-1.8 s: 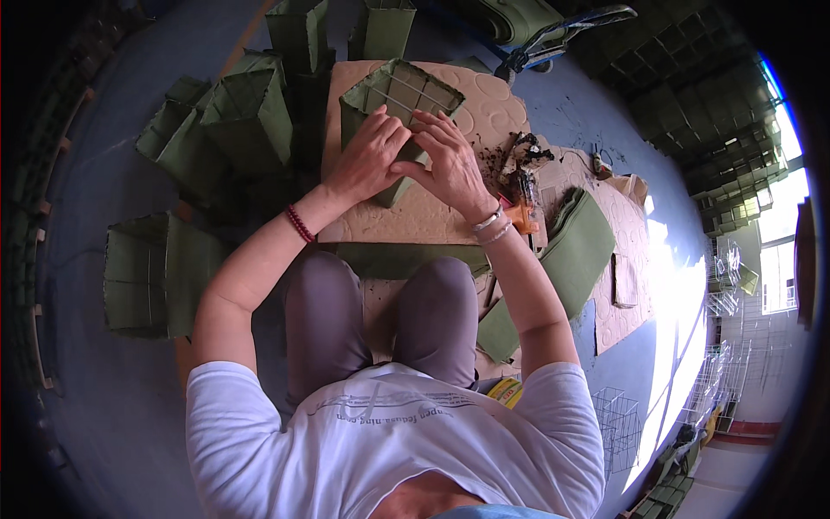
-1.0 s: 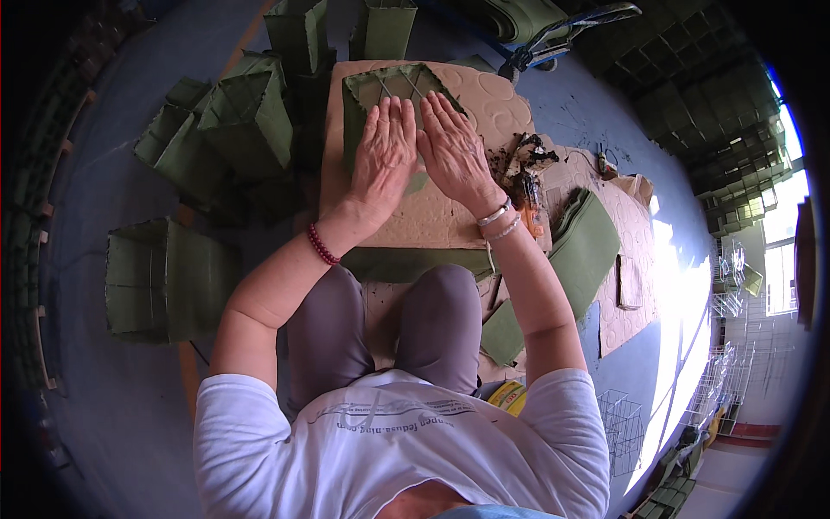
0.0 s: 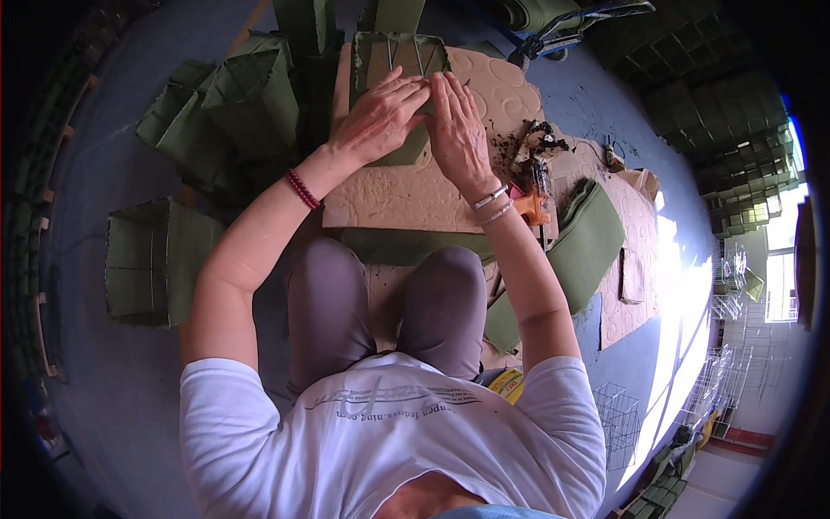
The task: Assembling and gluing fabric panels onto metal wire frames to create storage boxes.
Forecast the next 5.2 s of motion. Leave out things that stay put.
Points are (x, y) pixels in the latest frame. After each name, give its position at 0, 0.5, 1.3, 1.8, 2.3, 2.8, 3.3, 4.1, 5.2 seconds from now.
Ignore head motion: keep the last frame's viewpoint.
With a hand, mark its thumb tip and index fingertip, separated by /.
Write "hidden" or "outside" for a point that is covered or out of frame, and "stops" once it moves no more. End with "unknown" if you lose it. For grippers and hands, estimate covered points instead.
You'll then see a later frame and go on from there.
green fabric-covered wire box: (393, 88) (396, 97) (400, 99) (395, 107) (394, 96) (392, 101) (388, 98) (396, 103) (397, 107)
left hand: (426, 119)/(435, 78) (423, 93)/(418, 51) (419, 150)/(412, 69) (371, 122)/(397, 57) (405, 143)/(409, 101) (411, 127)/(416, 98) (398, 116)/(403, 86) (382, 91)/(376, 77) (371, 34)/(381, 34)
right hand: (432, 112)/(440, 75) (416, 89)/(421, 86) (410, 76)/(423, 85) (452, 68)/(448, 65) (395, 120)/(413, 90) (422, 118)/(432, 93) (397, 129)/(420, 82) (517, 203)/(510, 206) (449, 107)/(461, 110)

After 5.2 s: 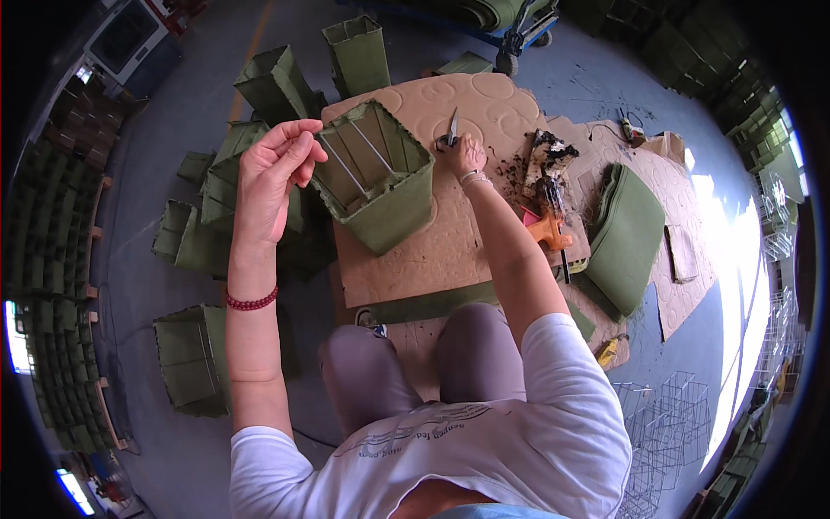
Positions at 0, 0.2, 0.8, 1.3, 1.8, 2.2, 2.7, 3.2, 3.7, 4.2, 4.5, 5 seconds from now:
black-handled scissors: (450, 134) (465, 131) (490, 180) (389, 268) (323, 228) (338, 215) (500, 167) (471, 168) stops
orange hot glue gun: (551, 224) (551, 224) (551, 224) (551, 224) (551, 224) (551, 224) (551, 224) (545, 224) (543, 218) (551, 213) (545, 214) (603, 194)
thin green fabric strip: hidden (338, 93) (377, 90) (379, 94) hidden hidden hidden hidden hidden hidden hidden hidden
left hand: (304, 134)/(317, 125) (286, 126)/(302, 114) (345, 105)/(363, 93) (364, 97)/(377, 91) (387, 104)/(399, 101) (369, 97)/(383, 93) (283, 306)/(278, 298) (284, 134)/(283, 126) (328, 116)/(319, 137) (330, 110)/(315, 135) (335, 112)/(335, 122) (335, 105)/(319, 126)
right hand: (444, 143)/(458, 141) (446, 138)/(454, 140) (485, 171)/(488, 171) (492, 216)/(444, 229) (341, 198)/(383, 226) (345, 196)/(384, 218) (495, 181)/(498, 172) (504, 207)/(518, 220) (526, 210)/(535, 224) (549, 199)/(538, 195) (542, 205)/(543, 191) (588, 183)/(579, 158)

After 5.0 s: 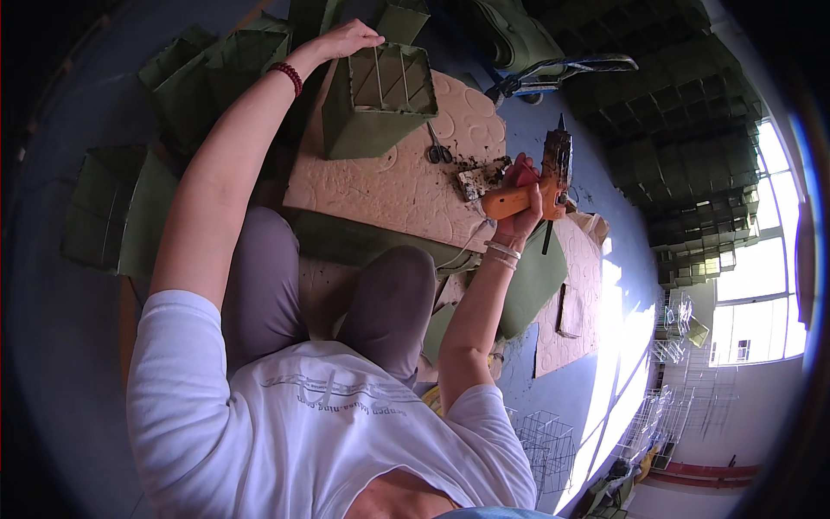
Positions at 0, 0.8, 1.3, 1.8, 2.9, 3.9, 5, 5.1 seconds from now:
green fabric-covered wire box: (376, 100) (379, 119) stops
orange hot glue gun: (545, 186) (405, 222) (402, 221) (415, 224) (435, 221) (462, 223) stops
left hand: (382, 42)/(357, 50) (387, 69)/(385, 68) (390, 68)/(386, 68) (388, 69)/(384, 69) stops
right hand: (530, 187)/(531, 169) (395, 256)/(401, 236) (393, 252)/(398, 236) (402, 253)/(407, 241) (425, 247)/(425, 239) (446, 244)/(449, 232) (439, 243)/(439, 241) (437, 244)/(437, 241)

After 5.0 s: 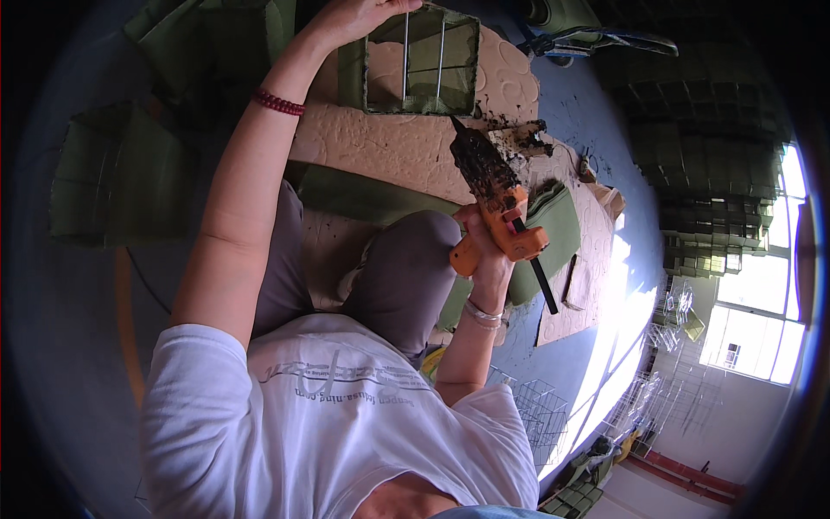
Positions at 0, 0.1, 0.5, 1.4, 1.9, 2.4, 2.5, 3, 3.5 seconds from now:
green fabric-covered wire box: (412, 62) (412, 62) (414, 63) (415, 63) (413, 61) (411, 59) (405, 52) (393, 38) (369, 42)
orange hot glue gun: (498, 200) (497, 202) (483, 200) (437, 203) (388, 221) (484, 221) (518, 202) (514, 179) (541, 198)
left hand: (417, 4)/(411, 2) (417, 5)/(412, 3) (420, 5)/(409, 4) (423, 4)/(415, 5) (418, 4)/(410, 6) outside/(413, 2) outside outside outside
right hand: (470, 214)/(469, 211) (468, 215)/(468, 210) (454, 218)/(459, 207) (420, 223)/(424, 208) (411, 222)/(419, 208) (441, 215)/(445, 198) (486, 205)/(484, 187) (513, 172)/(498, 162) (485, 197)/(465, 191)

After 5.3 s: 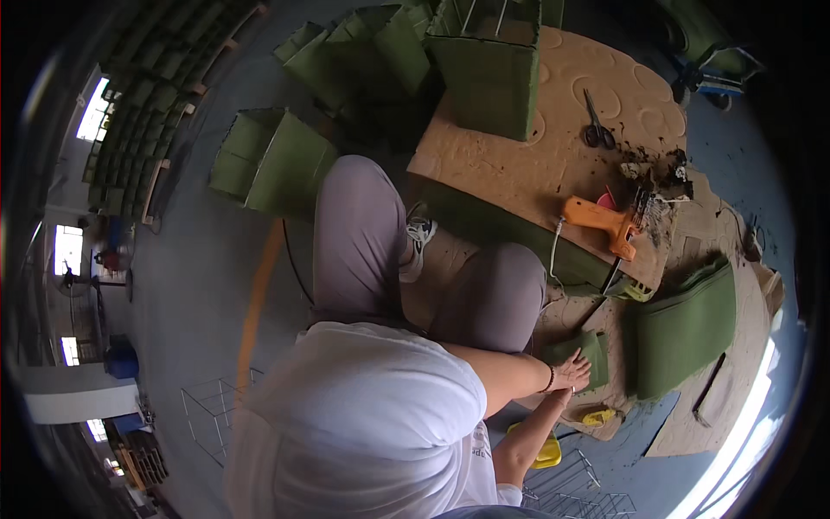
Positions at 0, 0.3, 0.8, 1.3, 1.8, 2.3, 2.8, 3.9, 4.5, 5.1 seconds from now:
square green fabric panel: (580, 361) (552, 342) (560, 336) (698, 353) (562, 230) (507, 124) (460, 148) (484, 31) (484, 36) (485, 40)
left hand: (572, 381)/(585, 373) (538, 353)/(547, 342) (551, 331)/(552, 327) (661, 361)/(662, 348) (480, 170)/(539, 165) (393, 74)/(409, 57) (389, 125)/(403, 113) outside (435, 0)/(434, 4) (433, 2)/(433, 4)
right hand: (566, 355)/(574, 350) (553, 343)/(549, 347) (533, 356)/(541, 356) (550, 363)/(550, 361) (623, 263)/(587, 234) (599, 155)/(595, 121) (527, 174)/(522, 167) (543, 31)/(539, 51) (545, 33)/(542, 54) (547, 30)/(545, 48)

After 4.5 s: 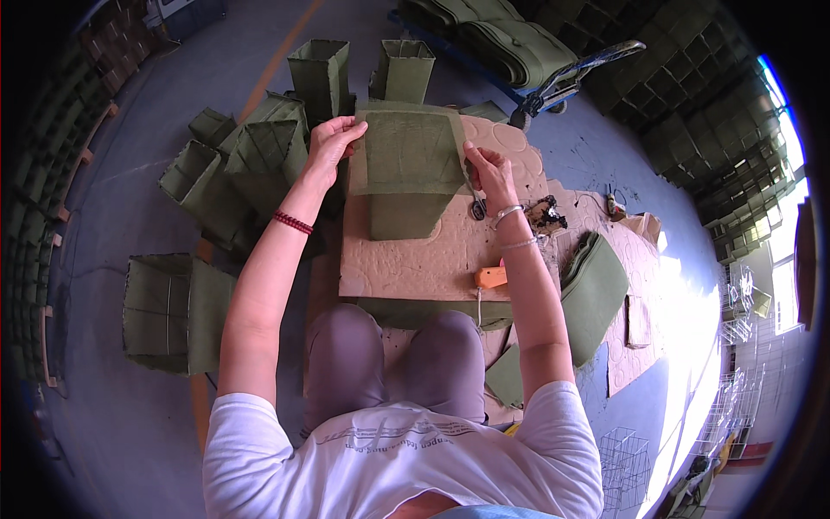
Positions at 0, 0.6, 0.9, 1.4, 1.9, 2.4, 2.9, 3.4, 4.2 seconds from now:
left hand: (366, 124)/(364, 125) (364, 125)/(362, 126) (363, 125)/(360, 125) (373, 144)/(357, 108) (415, 213)/(410, 153) (419, 215)/(418, 158) (418, 211)/(417, 155) unknown
right hand: (466, 143)/(464, 161) (465, 137)/(465, 153) (489, 150)/(486, 149) (432, 217)/(436, 182) (400, 220)/(426, 165) (407, 222)/(439, 167) (398, 234)/(429, 166) (421, 223)/(451, 164) (430, 219)/(465, 162)

